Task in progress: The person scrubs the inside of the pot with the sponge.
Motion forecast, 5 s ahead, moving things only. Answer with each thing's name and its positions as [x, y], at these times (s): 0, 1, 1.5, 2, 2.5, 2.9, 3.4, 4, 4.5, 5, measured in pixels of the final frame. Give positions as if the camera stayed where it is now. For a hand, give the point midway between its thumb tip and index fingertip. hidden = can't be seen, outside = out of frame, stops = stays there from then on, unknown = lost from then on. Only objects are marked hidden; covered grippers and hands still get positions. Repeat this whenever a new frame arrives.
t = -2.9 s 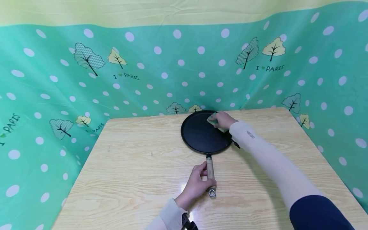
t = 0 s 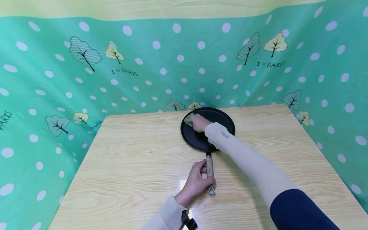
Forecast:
green sponge: [190, 119] [214, 119] [217, 125] [212, 133] [197, 138] [188, 133] [190, 119] [206, 116] [215, 119] [215, 126]
right hand: [187, 122] [210, 118] [214, 126] [208, 137] [192, 142] [184, 136] [186, 122] [203, 116] [212, 120] [212, 129]

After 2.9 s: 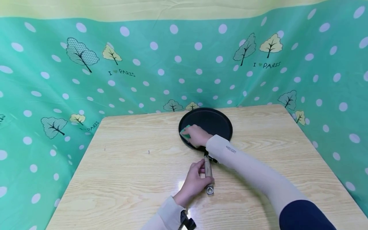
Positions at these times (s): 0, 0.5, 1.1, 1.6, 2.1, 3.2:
green sponge: [186, 133] [188, 119] [203, 116] [213, 119] [213, 126] [187, 134]
right hand: [182, 136] [184, 122] [200, 116] [209, 120] [210, 129] [183, 138]

